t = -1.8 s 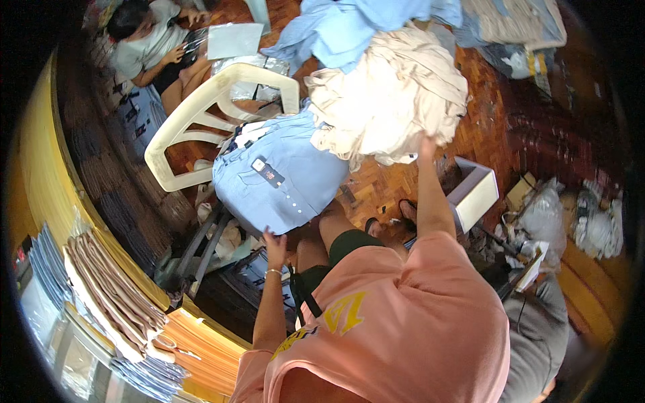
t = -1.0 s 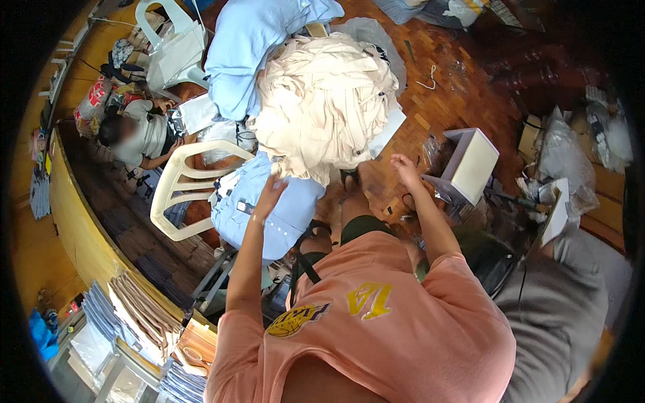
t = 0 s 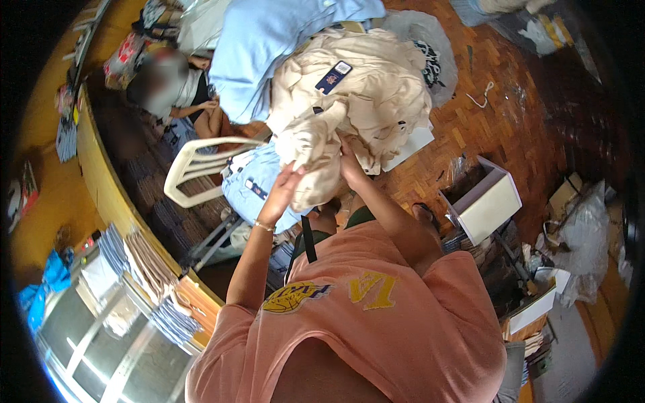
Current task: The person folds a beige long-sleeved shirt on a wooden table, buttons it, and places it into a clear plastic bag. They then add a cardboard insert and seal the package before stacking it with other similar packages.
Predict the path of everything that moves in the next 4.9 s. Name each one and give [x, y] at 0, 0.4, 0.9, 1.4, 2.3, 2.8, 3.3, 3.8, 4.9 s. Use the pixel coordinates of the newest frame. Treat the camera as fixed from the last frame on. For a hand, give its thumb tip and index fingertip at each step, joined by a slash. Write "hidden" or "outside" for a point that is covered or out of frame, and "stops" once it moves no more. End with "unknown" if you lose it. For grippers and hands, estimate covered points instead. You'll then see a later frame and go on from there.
beige long-sleeved shirt: [314, 156] [272, 166] [181, 209] [156, 232] [215, 263] [208, 309] [224, 376] [253, 341] [268, 326]
left hand: [302, 170]/[305, 161] [184, 202]/[187, 192] [120, 282]/[121, 272] [144, 288]/[143, 281] [198, 323]/[189, 300] [222, 353]/[217, 342] outside [296, 375]/[298, 373] [250, 345]/[251, 345]
right hand: [329, 146]/[330, 134] [388, 93]/[370, 94] outside [218, 183]/[184, 181] [171, 233]/[170, 216] [135, 306]/[135, 279] [156, 364]/[159, 362] [214, 318]/[215, 316] [245, 339]/[243, 339]

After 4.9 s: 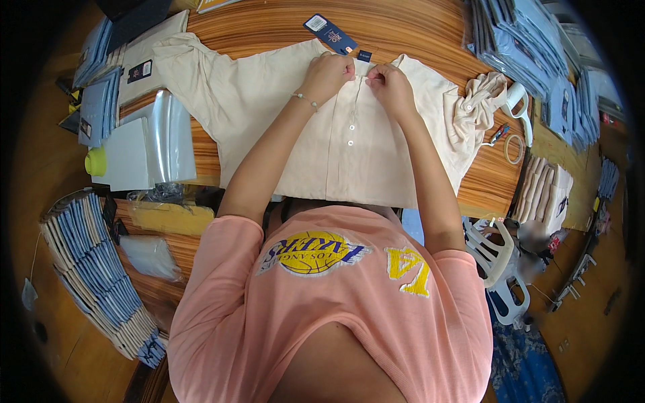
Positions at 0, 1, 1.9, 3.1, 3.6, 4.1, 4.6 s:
small thread snips: [499, 134] [499, 134] [495, 137] [365, 118] [366, 117] [364, 150] [356, 146]
left hand: [352, 77]/[347, 74] [348, 95]/[342, 89] [355, 105]/[344, 107] [345, 128]/[342, 127] [339, 139]/[335, 137] stops
right hand: [371, 81]/[374, 78] [374, 88]/[378, 81] [491, 149]/[492, 136] [361, 124]/[369, 121] [364, 123]/[373, 119] [363, 157]/[371, 149] [355, 151]/[361, 146]

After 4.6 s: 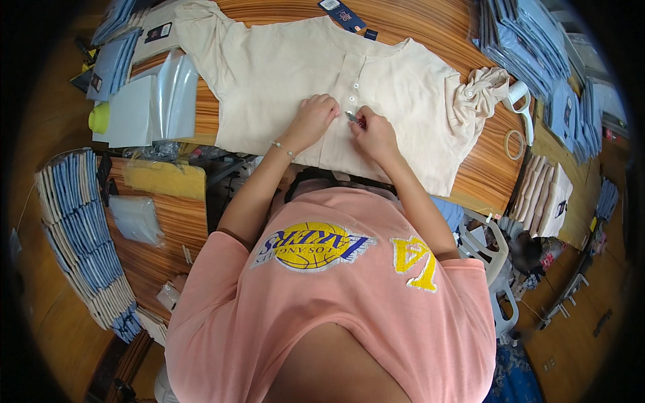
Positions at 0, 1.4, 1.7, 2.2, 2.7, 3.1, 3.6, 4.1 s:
beige long-sleeved shirt: [343, 99] [444, 326] [425, 280] [476, 263] [423, 231] stops
beige long-sleeved shirt: hidden hidden hidden hidden hidden hidden [399, 304] [408, 316]
small thread snips: [356, 119] [495, 148] stops
right hand: [354, 124]/[360, 120] [472, 398]/[486, 388] [449, 370]/[455, 365] [442, 327]/[442, 327] [380, 278]/[381, 279] [364, 286]/[364, 285] [390, 311]/[393, 313] [399, 321]/[397, 318]

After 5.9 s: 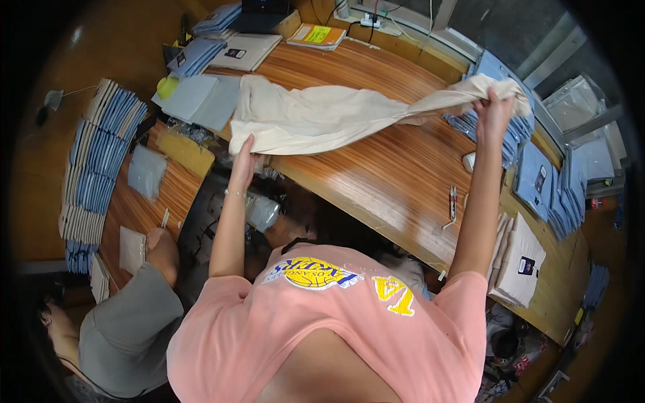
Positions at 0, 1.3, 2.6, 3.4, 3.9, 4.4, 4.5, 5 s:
beige long-sleeved shirt: [343, 116] [324, 88] [320, 102] [315, 114] [308, 106] [327, 90] [326, 97] [337, 66]
right hand: [491, 88]/[500, 84] [355, 123]/[364, 117] [381, 125]/[381, 131] [414, 150]/[412, 152] [422, 108]/[416, 108] [454, 105]/[463, 101] [453, 116]/[458, 115] [490, 42]/[488, 45]

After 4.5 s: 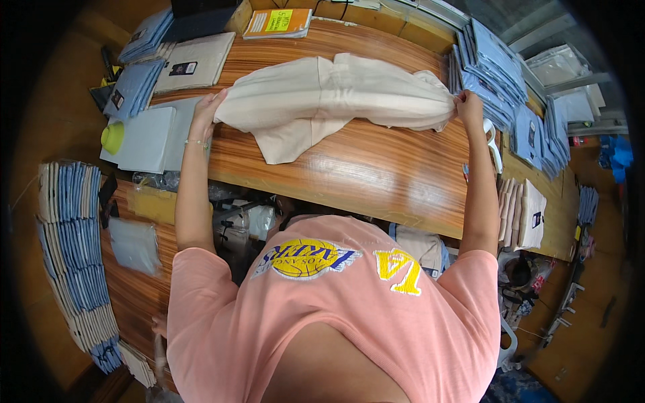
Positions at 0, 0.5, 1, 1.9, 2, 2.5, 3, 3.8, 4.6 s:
beige long-sleeved shirt: [328, 98] [337, 60] [342, 77] [345, 148] stops
small thread snips: [466, 172] [466, 172] [466, 172] [466, 184] [467, 185] [403, 170] [352, 167] [376, 164] [353, 161]
left hand: [220, 88]/[223, 94] [190, 11]/[198, 11] [206, 104]/[208, 100] [351, 159]/[341, 156] [351, 158]/[342, 156] [338, 162]/[334, 161] [340, 167]/[336, 165] [350, 161]/[345, 158] [340, 154]/[339, 153]
right hand: [458, 95]/[463, 94] [497, 25]/[494, 27] [490, 113]/[484, 113] [463, 188]/[470, 185] [467, 189]/[472, 187] [406, 175]/[402, 158] [352, 176]/[357, 167] [372, 171]/[377, 167] [350, 168]/[355, 165]

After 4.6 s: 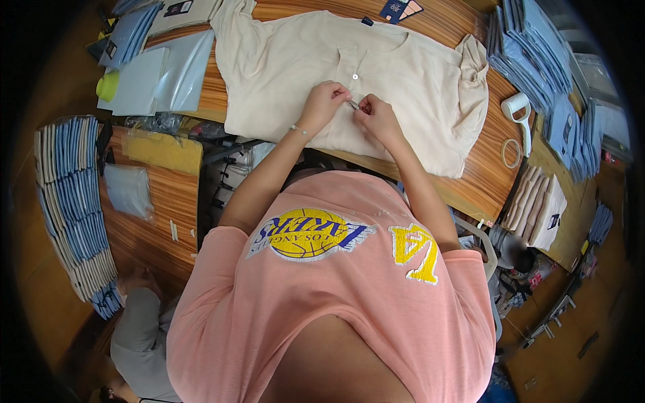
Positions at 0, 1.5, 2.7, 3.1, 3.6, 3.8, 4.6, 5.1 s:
small thread snips: [358, 106] [359, 105] [378, 96] [361, 97] [367, 95] [388, 92] [359, 79] [487, 166]
left hand: [347, 96]/[346, 95] [347, 95]/[345, 95] [349, 90]/[346, 84] [350, 80]/[344, 82] [335, 111]/[332, 110] [340, 101]/[337, 97] [350, 70]/[345, 71] [289, 132]/[296, 131]
right hand: [357, 113]/[364, 110] [358, 109]/[367, 110] [372, 101]/[381, 102] [358, 102]/[367, 98] [365, 100]/[374, 98] [382, 98]/[390, 99] [356, 84]/[365, 82] [479, 154]/[485, 156]

